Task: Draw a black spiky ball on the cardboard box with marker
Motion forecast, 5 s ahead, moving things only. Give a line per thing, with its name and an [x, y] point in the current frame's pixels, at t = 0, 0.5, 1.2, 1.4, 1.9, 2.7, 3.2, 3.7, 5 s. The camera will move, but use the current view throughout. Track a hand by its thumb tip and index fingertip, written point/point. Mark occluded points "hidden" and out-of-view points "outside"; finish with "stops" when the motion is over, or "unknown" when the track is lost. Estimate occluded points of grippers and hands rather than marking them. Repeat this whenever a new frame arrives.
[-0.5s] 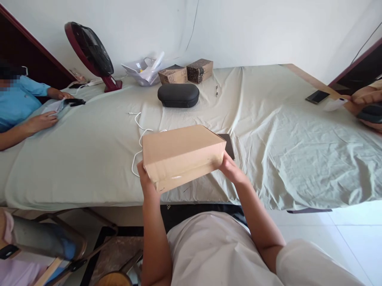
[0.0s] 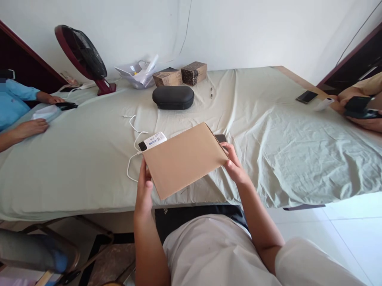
cardboard box with black spiky drawing: [185, 160] [183, 168] [183, 153] [184, 151] [182, 149] [179, 155] [178, 155] [179, 152] [183, 153]
left hand: [149, 180]/[148, 156] [160, 173]/[151, 161] [167, 178]/[151, 164] [169, 181]/[157, 175] [167, 178]/[154, 161] [168, 162]/[161, 154] [169, 162]/[160, 153] [171, 159]/[156, 147] [168, 172]/[173, 164]
right hand: [226, 161]/[219, 146] [224, 163]/[216, 152] [218, 160]/[216, 150] [227, 153]/[213, 144] [212, 176]/[213, 147] [205, 185]/[204, 162] [204, 185]/[205, 159] [205, 184]/[208, 158] [211, 173]/[222, 154]

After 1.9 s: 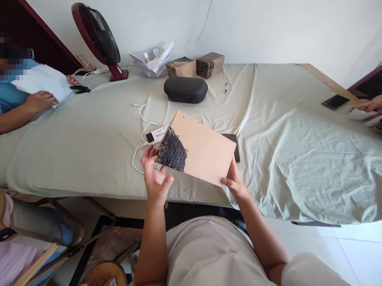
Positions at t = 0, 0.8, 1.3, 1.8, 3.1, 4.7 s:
cardboard box with black spiky drawing: [196, 149] [193, 154] [193, 154] [193, 152] [197, 152] [191, 203]
left hand: [173, 176]/[161, 155] [176, 159]/[169, 149] [177, 159]/[169, 148] [179, 155]/[164, 141] [174, 169]/[181, 161] [151, 163]/[164, 157]
right hand: [220, 179]/[223, 147] [210, 186]/[211, 161] [209, 186]/[212, 159] [211, 185]/[216, 158] [218, 174]/[231, 155] unknown

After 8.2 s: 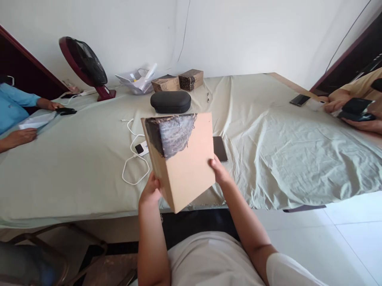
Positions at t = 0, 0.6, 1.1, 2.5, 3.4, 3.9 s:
cardboard box with black spiky drawing: [181, 157] [181, 158] [178, 161] [171, 165] [166, 154] [167, 154]
left hand: [161, 176]/[168, 164] [159, 170]/[161, 154] [158, 168]/[161, 163] [150, 169]/[152, 170] [146, 165]/[143, 152] [151, 157]/[145, 135]
right hand: [207, 160]/[198, 145] [191, 181]/[203, 142] [191, 188]/[199, 149] [189, 192]/[193, 152] [191, 140]/[190, 138] [190, 132]/[189, 136]

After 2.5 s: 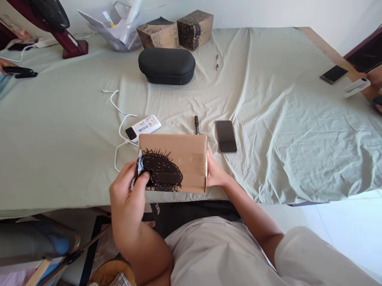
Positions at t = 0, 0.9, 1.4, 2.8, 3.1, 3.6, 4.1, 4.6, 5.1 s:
cardboard box with black spiky drawing: [173, 163] [165, 149] [167, 150] [170, 145] [167, 143] [166, 145] [163, 150] [163, 157] [169, 159]
black marker: [196, 126] [197, 121] [197, 118] [200, 257] [185, 225] [200, 229] [208, 202] [191, 198] [202, 192]
black marker cap: [196, 119] [194, 116] [193, 112] hidden hidden hidden [195, 128] stops
left hand: [147, 172]/[149, 173] [141, 165]/[135, 145] [146, 157]/[134, 125] [182, 156]/[137, 133] [181, 158]/[134, 134] [188, 159]/[132, 133] [183, 162]/[125, 140] [173, 163]/[118, 139] [167, 165]/[121, 139]
right hand: [193, 189]/[199, 144] [194, 125]/[193, 122] [195, 116]/[192, 121] [177, 187]/[186, 196] [174, 176]/[181, 187] [190, 178]/[192, 189] [195, 167]/[200, 176] [180, 167]/[182, 174] [184, 161]/[187, 166]

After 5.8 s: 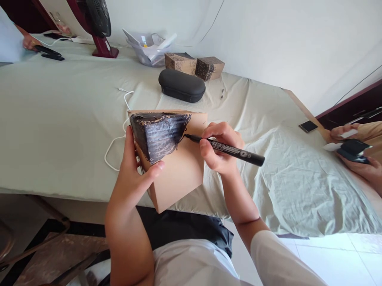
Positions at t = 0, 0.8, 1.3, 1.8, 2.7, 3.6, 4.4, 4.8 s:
cardboard box with black spiky drawing: [169, 155] [161, 151] [163, 137] [163, 135] [163, 135] [163, 135] [185, 106] [187, 123]
black marker: [227, 149] [230, 116] [200, 133] [202, 154] [208, 159] [206, 123] [217, 141] hidden
black marker cap: [197, 136] [197, 136] [196, 137] [177, 149] [176, 158] [206, 116] hidden hidden
left hand: [163, 159]/[135, 122] [144, 157]/[136, 131] [161, 162]/[138, 130] [146, 172]/[130, 137] [161, 150]/[170, 148] [174, 158]/[166, 113] [165, 136]/[156, 110] [173, 154]/[162, 135]
right hand: [200, 140]/[204, 142] [216, 112]/[216, 105] [199, 138]/[195, 132] [193, 154]/[183, 149] [196, 156]/[186, 159] [202, 128]/[202, 131] [221, 132]/[222, 94] [225, 143]/[240, 86]

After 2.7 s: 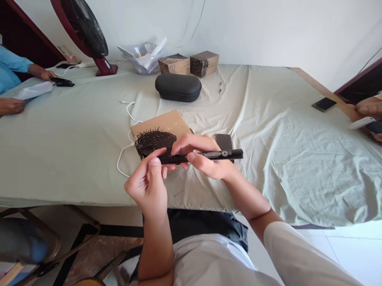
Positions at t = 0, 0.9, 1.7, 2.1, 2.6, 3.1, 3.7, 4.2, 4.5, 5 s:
cardboard box with black spiky drawing: [162, 137] [162, 137] [177, 110] [181, 125] [188, 122] [188, 135] [178, 132] [187, 127] [190, 128] [192, 136]
black marker: [203, 156] [204, 120] [213, 138] hidden hidden hidden hidden hidden hidden hidden
black marker cap: [168, 160] [201, 114] hidden hidden hidden hidden hidden hidden hidden hidden
left hand: [155, 154]/[165, 151] [175, 159]/[161, 118] [165, 140]/[153, 117] [175, 156]/[163, 139] [166, 161]/[151, 132] [169, 164]/[147, 128] [114, 140]/[138, 126] unknown
right hand: [184, 156]/[177, 160] [200, 126]/[201, 129] [214, 128]/[211, 90] [219, 138]/[226, 79] [214, 145]/[242, 61] [226, 147]/[225, 84] [234, 148]/[225, 79] [247, 104]/[224, 79] [244, 98]/[229, 83] [247, 92]/[218, 86]

